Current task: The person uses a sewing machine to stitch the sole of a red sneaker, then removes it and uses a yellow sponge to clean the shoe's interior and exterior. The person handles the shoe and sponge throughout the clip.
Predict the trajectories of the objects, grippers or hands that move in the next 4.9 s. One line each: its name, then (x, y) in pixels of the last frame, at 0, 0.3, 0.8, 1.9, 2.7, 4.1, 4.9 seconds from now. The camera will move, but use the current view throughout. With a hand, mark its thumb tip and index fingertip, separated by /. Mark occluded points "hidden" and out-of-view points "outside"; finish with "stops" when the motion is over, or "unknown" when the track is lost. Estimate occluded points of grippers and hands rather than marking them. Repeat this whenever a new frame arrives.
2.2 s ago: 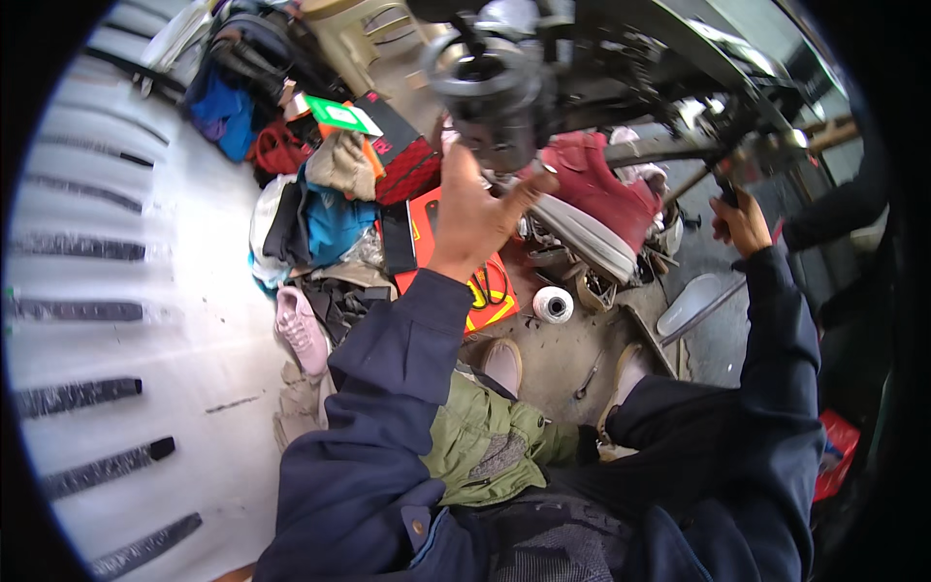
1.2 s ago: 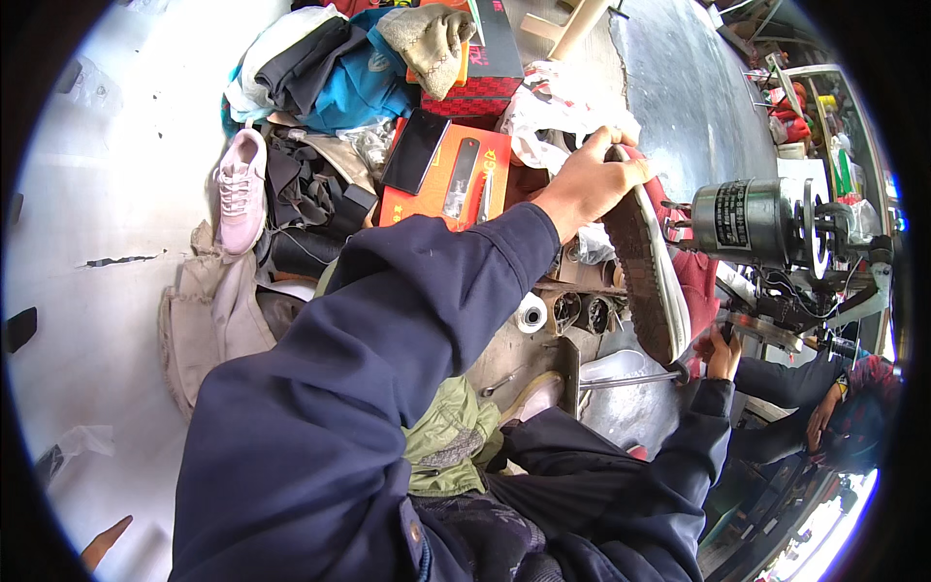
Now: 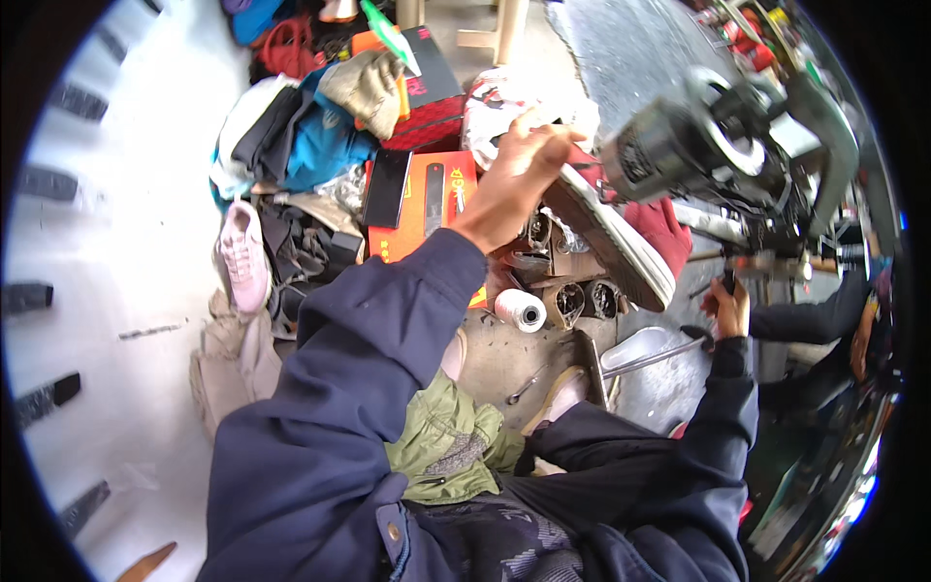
red sneaker with gray sole: (618, 233) (619, 230) (617, 221) (606, 221) (595, 213) (591, 205) (592, 199)
left hand: (572, 147)/(578, 137) (564, 131)/(566, 138) (559, 144)/(552, 132) (571, 143)/(554, 118) (550, 129)/(532, 108) (561, 127)/(538, 102) (560, 140)/(538, 110)
right hand: (716, 277)/(716, 285) (709, 277)/(710, 285) (735, 275)/(734, 270) (789, 282)/(789, 279) (709, 269)/(710, 280) (716, 268)/(716, 280) (726, 275)/(725, 281)

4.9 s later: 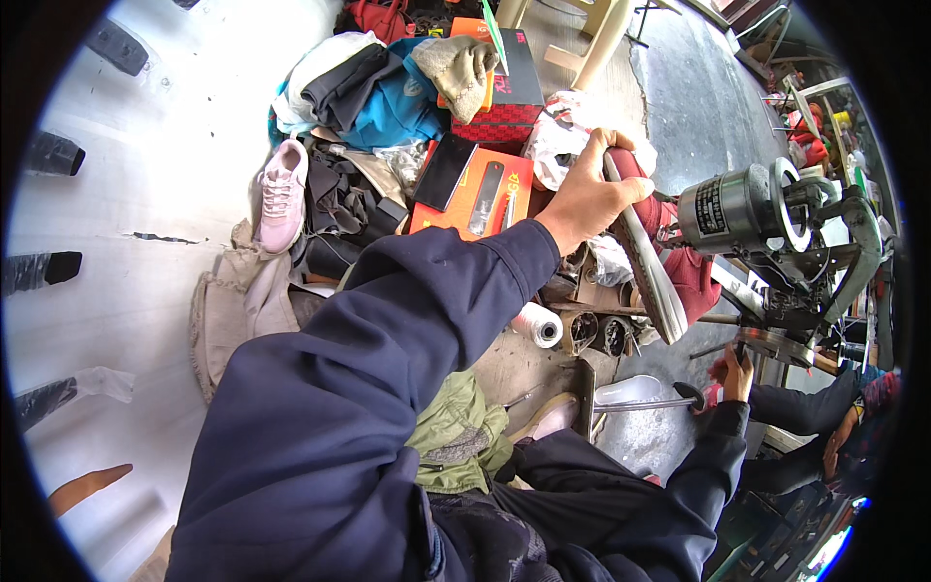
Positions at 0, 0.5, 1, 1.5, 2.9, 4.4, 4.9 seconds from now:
left hand: (647, 190)/(634, 156) (647, 191)/(637, 158) (671, 196)/(635, 170) (652, 192)/(632, 171) (645, 189)/(635, 171) (646, 192)/(634, 178) (644, 192)/(633, 180)
right hand: (734, 348)/(731, 354) (779, 366)/(779, 367) (728, 340)/(725, 350) (785, 360)/(784, 359) (790, 365)/(790, 365) (738, 350)/(736, 354) (771, 362)/(772, 360)

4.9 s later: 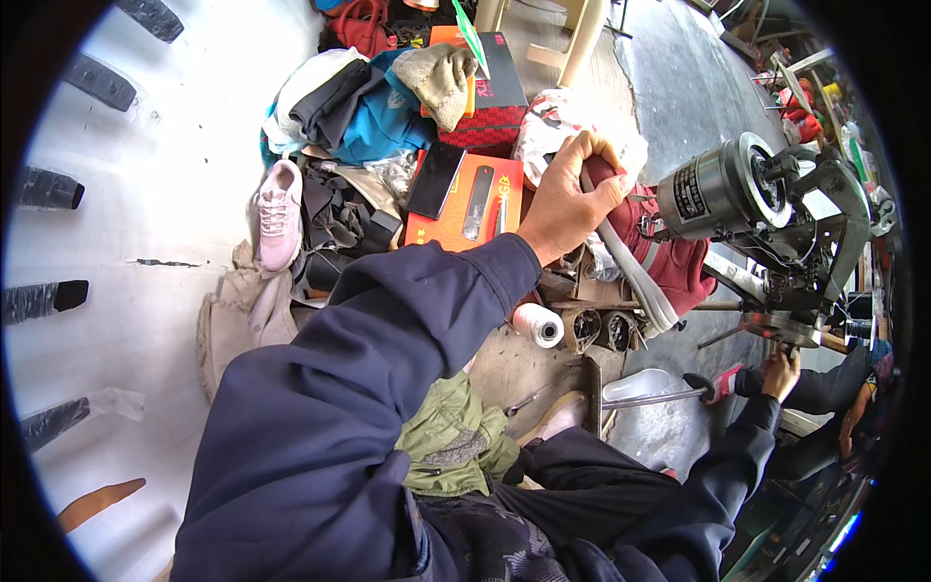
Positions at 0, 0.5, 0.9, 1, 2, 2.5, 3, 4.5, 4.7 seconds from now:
left hand: (626, 182)/(614, 172) (626, 183)/(613, 172) (647, 193)/(614, 175) (647, 198)/(615, 177) (625, 187)/(610, 176) (628, 191)/(611, 178) (634, 185)/(612, 179) (623, 244)/(616, 184) (626, 233)/(615, 185)
right hand: (780, 347)/(780, 344) (801, 349)/(800, 345) (728, 329)/(727, 336) (728, 327)/(727, 335) (734, 330)/(730, 338) (760, 339)/(759, 340) (792, 350)/(792, 344) (777, 333)/(775, 325) (786, 344)/(785, 339)

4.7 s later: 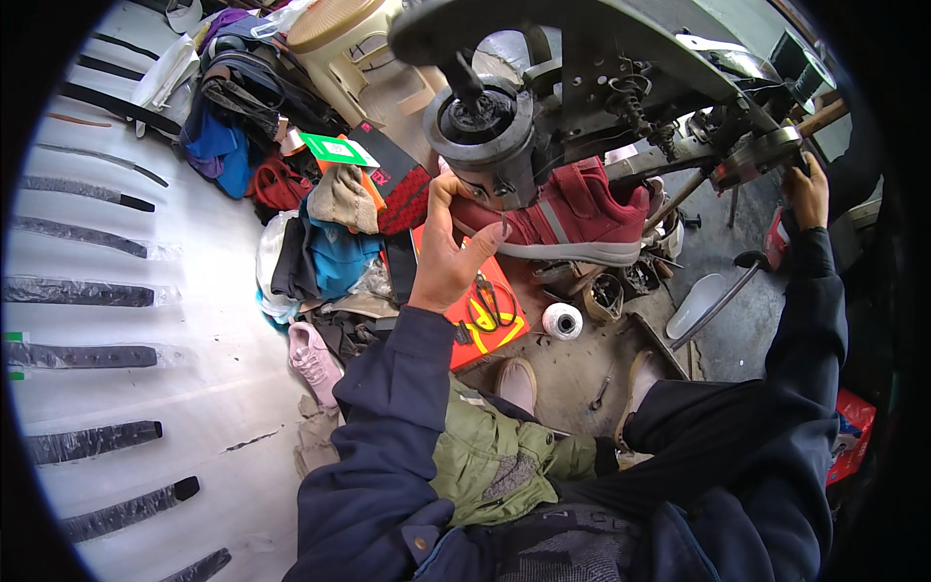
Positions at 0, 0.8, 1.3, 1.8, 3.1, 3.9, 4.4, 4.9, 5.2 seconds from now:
left hand: (511, 227)/(477, 195) (503, 215)/(481, 190) (484, 211)/(472, 157) (487, 208)/(473, 152) (493, 202)/(472, 159) (485, 199)/(467, 163) (492, 195)/(471, 161) stops
right hand: (790, 162)/(786, 158) (747, 174)/(743, 169) (757, 188)/(757, 184) (713, 203)/(721, 204) (795, 158)/(789, 149) (713, 200)/(718, 203) (794, 161)/(790, 154) (741, 177)/(739, 175) (790, 163)/(787, 158)

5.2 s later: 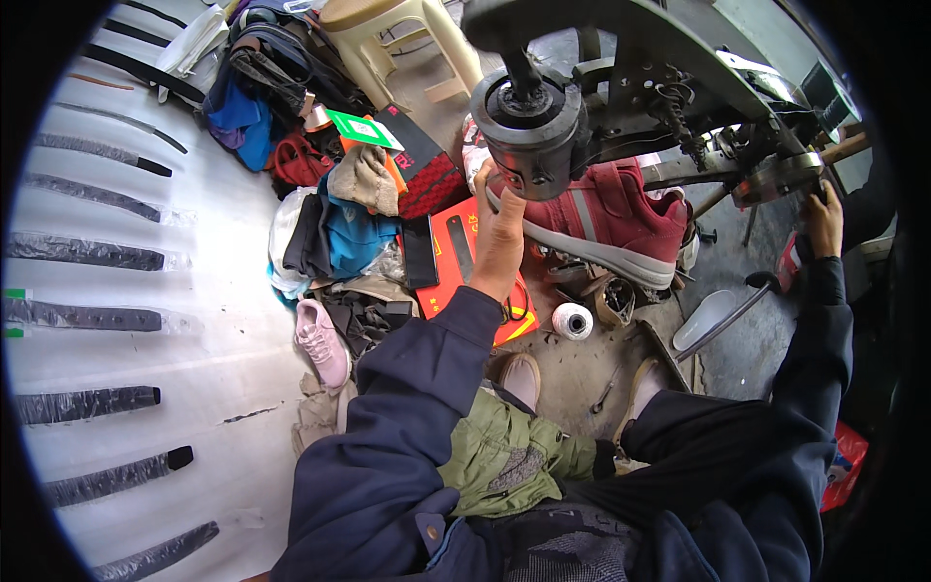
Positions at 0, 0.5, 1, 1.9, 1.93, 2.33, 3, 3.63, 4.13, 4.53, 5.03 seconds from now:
left hand: (523, 185)/(505, 157) (517, 178)/(503, 154) (509, 173)/(508, 152) (505, 169)/(511, 153) (505, 170)/(512, 154) (511, 175)/(515, 152) (509, 169)/(510, 150) (493, 183)/(505, 171) (504, 182)/(500, 162) (508, 183)/(497, 153) (503, 176)/(503, 156)
right hand: (808, 188)/(806, 183) (793, 182)/(787, 182) (742, 217)/(744, 215) (763, 200)/(759, 198) (778, 189)/(773, 187) (769, 204)/(770, 206) (781, 203)/(779, 201) (798, 189)/(796, 187) (807, 177)/(799, 169) (744, 216)/(745, 218) (807, 189)/(805, 185)

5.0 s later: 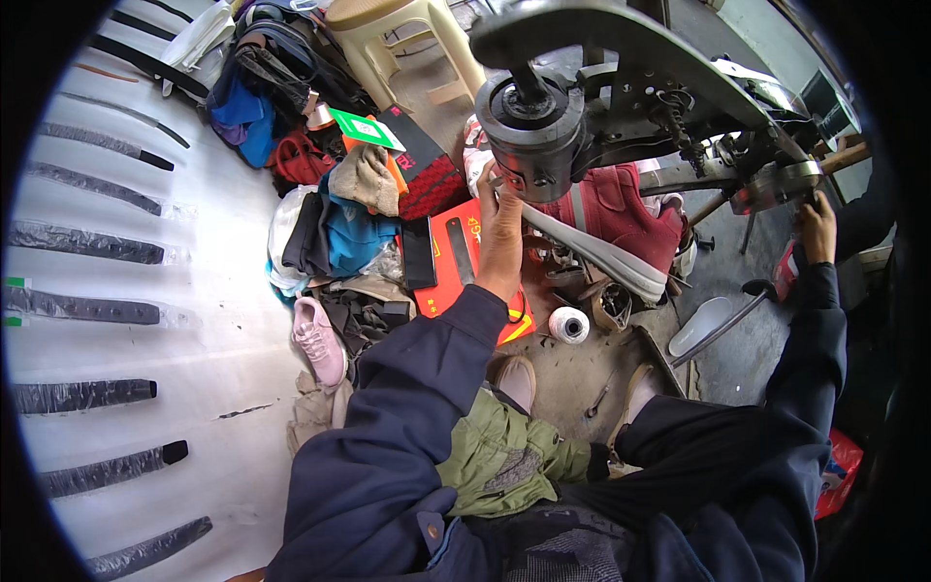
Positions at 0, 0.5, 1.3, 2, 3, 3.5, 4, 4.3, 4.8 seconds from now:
left hand: (505, 179)/(505, 160) (504, 176)/(507, 165) (503, 176)/(512, 172) (511, 172)/(523, 176) (516, 173)/(528, 168) (502, 190)/(503, 171) (516, 205)/(506, 199) (507, 208)/(503, 200) (475, 183)/(485, 155)
right hand: (805, 198)/(803, 194) (806, 187)/(799, 181) (813, 185)/(808, 182) (813, 186)/(808, 183) (777, 211)/(776, 208) (727, 223)/(731, 227) (723, 223)/(724, 213) (770, 194)/(764, 190) (752, 216)/(755, 209)

